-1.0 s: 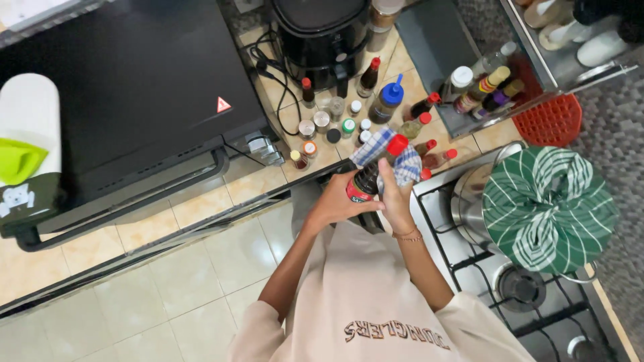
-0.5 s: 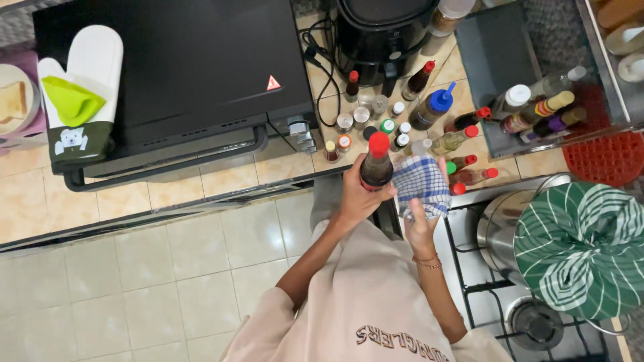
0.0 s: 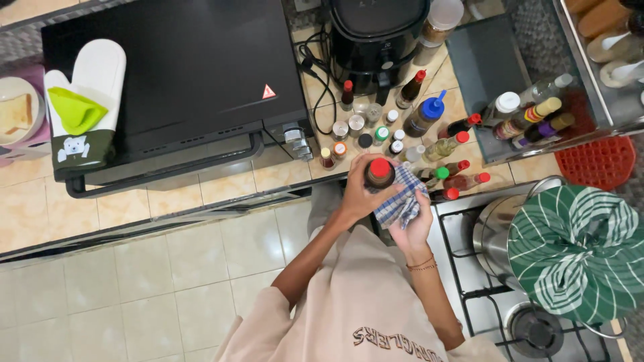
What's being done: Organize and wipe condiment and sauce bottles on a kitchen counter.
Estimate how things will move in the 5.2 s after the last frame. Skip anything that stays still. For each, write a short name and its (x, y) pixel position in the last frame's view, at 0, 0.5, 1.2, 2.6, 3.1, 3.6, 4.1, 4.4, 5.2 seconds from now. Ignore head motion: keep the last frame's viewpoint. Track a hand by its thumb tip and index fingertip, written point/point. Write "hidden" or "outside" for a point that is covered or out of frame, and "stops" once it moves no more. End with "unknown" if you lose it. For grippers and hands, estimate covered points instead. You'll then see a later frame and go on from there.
dark sauce bottle with red cap and red label: (379, 174) (375, 184) (380, 190) (384, 204) (377, 202) (381, 196) (386, 189) (390, 189) (394, 216)
blue and white checked cloth: (402, 197) (399, 197) (405, 201) (398, 197) (396, 199) (401, 196) (408, 195) (417, 186) (445, 200)
left hand: (402, 189)/(388, 161) (395, 205)/(390, 174) (396, 212)/(392, 179) (388, 212)/(390, 187) (388, 217)/(388, 188) (388, 209)/(389, 185) (399, 210)/(396, 181) (398, 211)/(395, 180) (388, 227)/(395, 232)
right hand: (418, 189)/(406, 176) (414, 186)/(395, 173) (420, 190)/(400, 176) (397, 194)/(387, 191) (398, 195)/(391, 191) (401, 195)/(391, 189) (403, 194)/(397, 178) (419, 193)/(414, 193) (426, 202)/(443, 186)

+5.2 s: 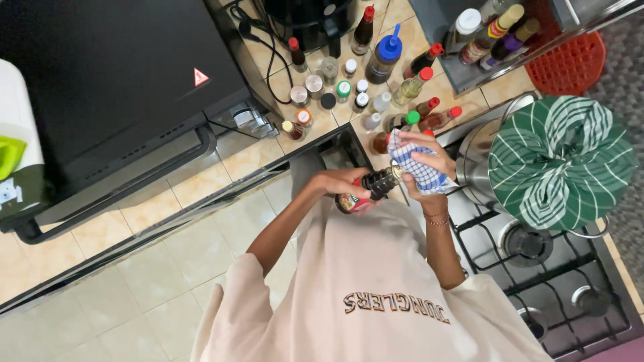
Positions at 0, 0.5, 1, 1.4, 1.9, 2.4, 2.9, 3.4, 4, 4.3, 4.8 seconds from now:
dark sauce bottle with red cap and red label: (372, 186) (395, 153) (390, 160) (339, 139) (337, 120) (344, 118) (343, 116) (346, 112) (353, 115) stops
blue and white checked cloth: (419, 163) (422, 136) (429, 146) (443, 150) (446, 153) (446, 155) (443, 155) (439, 152) (440, 154) (432, 153) (419, 143)
left hand: (368, 199)/(378, 200) (395, 180)/(394, 141) (390, 184)/(390, 148) (357, 152)/(342, 131) (352, 124)/(338, 107) (353, 126)/(343, 105) (348, 127)/(335, 106) (347, 124)/(337, 101) (353, 134)/(346, 129) (355, 138)/(349, 131) (363, 164)/(362, 157)
right hand: (399, 169)/(414, 149) (431, 147)/(421, 132) (447, 156)/(428, 142) (473, 156)/(451, 131) (472, 159)/(456, 140) (471, 161)/(456, 145) (468, 161)/(453, 145) (463, 156)/(449, 141) (461, 157)/(447, 143) (454, 153)/(445, 140) (439, 139)/(427, 125)

